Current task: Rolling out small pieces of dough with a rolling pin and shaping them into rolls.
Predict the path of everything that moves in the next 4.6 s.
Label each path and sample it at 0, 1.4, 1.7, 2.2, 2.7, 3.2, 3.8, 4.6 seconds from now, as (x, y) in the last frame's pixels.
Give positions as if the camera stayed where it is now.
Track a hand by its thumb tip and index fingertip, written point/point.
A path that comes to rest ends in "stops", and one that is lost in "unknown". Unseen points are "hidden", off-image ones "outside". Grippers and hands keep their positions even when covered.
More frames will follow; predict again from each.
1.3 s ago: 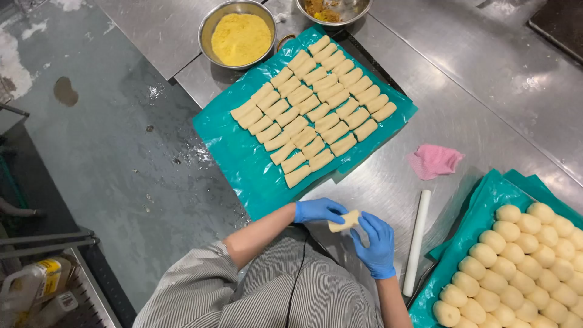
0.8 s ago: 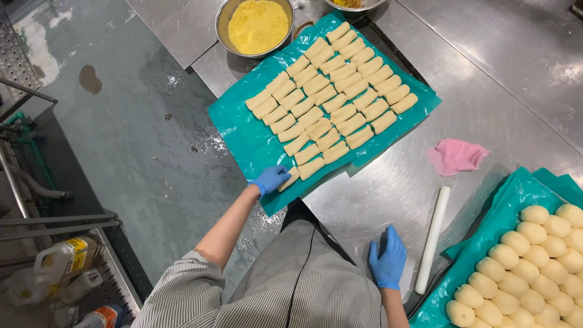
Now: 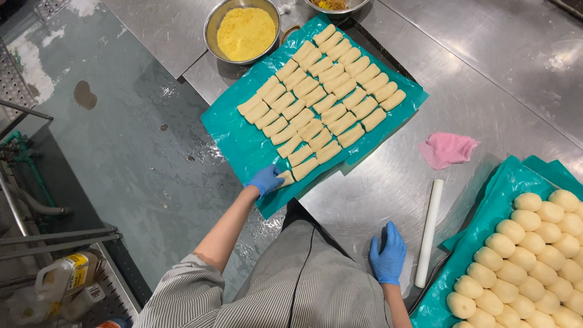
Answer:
white rolling pin: (429, 233) (429, 233) (429, 233) (429, 233) (429, 233) (429, 233) (420, 229) (402, 241)
piece of pale dough: (284, 179) (290, 191) stops
piece of pale dough: (461, 305) (461, 305) (465, 291) (404, 218) (392, 219) (398, 226) (392, 228) (384, 230)
left hand: (282, 180)/(277, 174) (351, 172)/(351, 158) (392, 210)/(393, 206) (390, 221)/(398, 211) (389, 227)/(393, 209) (400, 221)/(403, 209) (404, 243)/(412, 236) (385, 219)/(396, 207)
right hand: (374, 239)/(391, 222) (453, 300)/(461, 300) (478, 299)/(466, 291) (400, 226)/(409, 221) (391, 229)/(405, 220) (407, 240)/(418, 230) (411, 254)/(429, 248) (406, 253)/(414, 241)

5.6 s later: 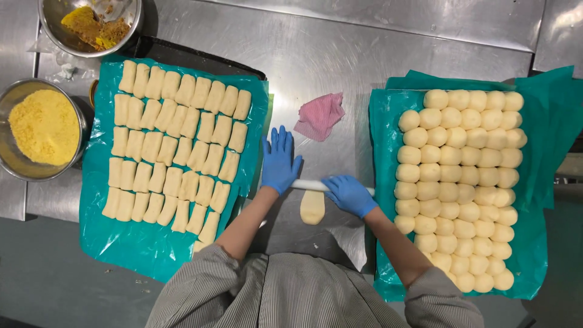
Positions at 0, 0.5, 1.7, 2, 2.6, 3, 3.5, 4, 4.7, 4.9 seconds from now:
white rolling pin: (323, 187) (326, 198) (320, 216) (319, 220) (317, 220) (320, 170) (320, 143) stops
left hand: (300, 157)/(287, 132) (310, 163)/(300, 139) (309, 182)/(308, 170) (307, 203)/(297, 176) (301, 227)/(300, 206) (308, 147)/(302, 127) (311, 191)/(316, 171) (308, 215)/(310, 195) (310, 239)/(302, 203) (311, 231)/(303, 201)
right hand: (325, 193)/(323, 178) (339, 172)/(347, 151) (336, 192)/(337, 179) (333, 211)/(348, 190) (331, 226)/(336, 211) (340, 146)/(347, 129) (319, 187)/(321, 170) (319, 212)/(319, 196) (311, 237)/(326, 206) (313, 231)/(327, 205)

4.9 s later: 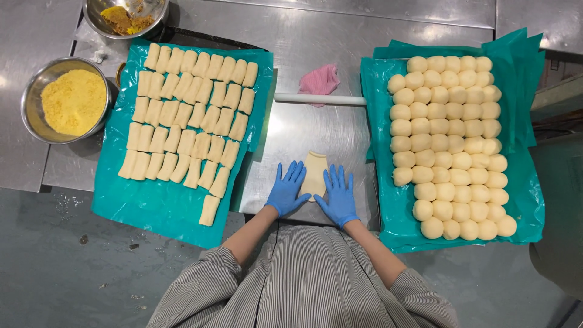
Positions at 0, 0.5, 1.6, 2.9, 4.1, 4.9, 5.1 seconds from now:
piece of pale dough: (313, 177) (315, 177) (312, 175) (315, 177) (275, 185) (204, 209) (204, 204)
left hand: (311, 196)/(304, 168) (313, 188)/(304, 163) (317, 188)/(313, 159) (313, 183)/(311, 170) (277, 187)/(276, 183) (203, 207)/(198, 202) (203, 203)/(196, 198)
right hand: (314, 197)/(326, 171) (315, 188)/(331, 166) (317, 180)/(319, 159) (317, 183)/(321, 169) (282, 185)/(282, 180) (293, 197)/(288, 186) (294, 197)/(290, 187)

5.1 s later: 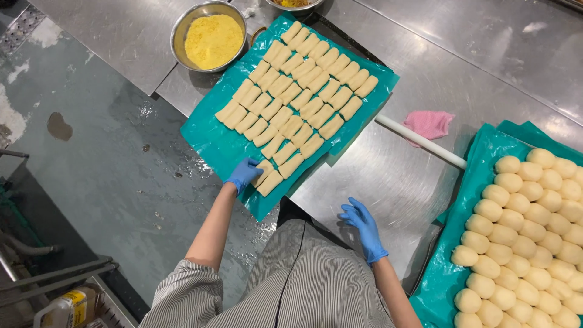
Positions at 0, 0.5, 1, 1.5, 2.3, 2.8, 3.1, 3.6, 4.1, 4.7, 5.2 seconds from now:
white rolling pin: (421, 141) (421, 141) (421, 141) (421, 141) (421, 141) (421, 141) (421, 141) (424, 127) (407, 162) (391, 189) (412, 157)
piece of pale dough: (468, 302) (468, 302) (468, 302) (468, 302) (471, 289) (387, 199) (383, 198) (383, 193) (384, 188) stops
left hand: (262, 170)/(257, 163) (259, 168)/(256, 163) (258, 167)/(249, 163) (376, 189)/(381, 174) (347, 190)/(348, 196) (383, 194)/(388, 185) (385, 190)/(382, 178) (392, 201)/(400, 187) (383, 182)/(391, 166) (364, 189)/(370, 168) (396, 138)/(398, 117)
right hand: (350, 210)/(349, 198) (358, 212)/(356, 201) (402, 226)/(404, 215) (454, 238)/(482, 239) (474, 289)/(465, 285) (384, 204)/(395, 198) (384, 198)/(397, 199) (428, 152)/(442, 135) (407, 188)/(415, 184) (387, 207)/(409, 195) (398, 182)/(398, 169)

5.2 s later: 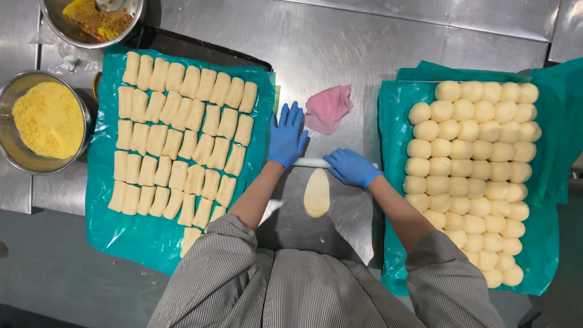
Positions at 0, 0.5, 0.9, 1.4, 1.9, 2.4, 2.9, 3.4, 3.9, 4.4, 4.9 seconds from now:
white rolling pin: (323, 164) (320, 188) (320, 210) (324, 237) (314, 230) (315, 192) (324, 142) stops
piece of pale dough: (317, 193) (317, 193) (317, 193) (317, 193) (317, 193) (317, 193) (312, 192) (311, 211) (313, 213) (315, 220) (317, 214)
left hand: (306, 131)/(299, 107) (313, 136)/(302, 108) (306, 190)/(292, 166) (296, 233)/(300, 220) (296, 225)/(291, 202) (300, 179)/(295, 156) (311, 176)/(312, 164) (313, 188)/(315, 169) (310, 204)/(310, 185) (312, 222)/(310, 193) (316, 233)/(305, 191)
right hand: (329, 172)/(325, 157) (341, 148)/(343, 133) (332, 194)/(347, 173) (336, 236)/(336, 224) (325, 232)/(334, 210) (328, 173)/(334, 155) (325, 169)/(323, 161) (317, 187)/(321, 168) (322, 203)/(320, 189) (317, 225)/(326, 197) (316, 226)/(331, 195)

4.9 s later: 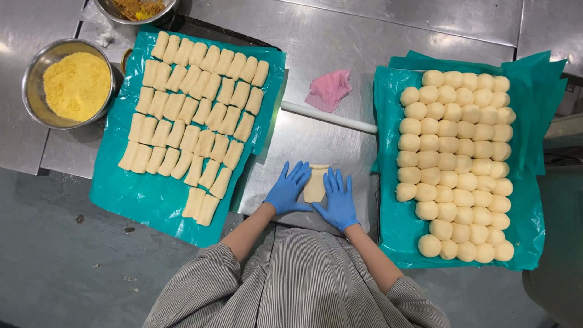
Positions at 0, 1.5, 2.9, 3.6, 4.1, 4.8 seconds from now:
piece of pale dough: (315, 183) (318, 171) (178, 193) (170, 196) (178, 208) (178, 208)
left hand: (313, 206)/(306, 165) (315, 178)/(315, 161) (185, 190)/(184, 182) (172, 195)/(163, 194) (253, 172)/(249, 156) (294, 179)/(299, 185)
right hand: (314, 200)/(329, 171) (317, 182)/(324, 164) (297, 210)/(302, 182) (342, 199)/(356, 183) (414, 209)/(409, 207) (435, 233)/(429, 228)

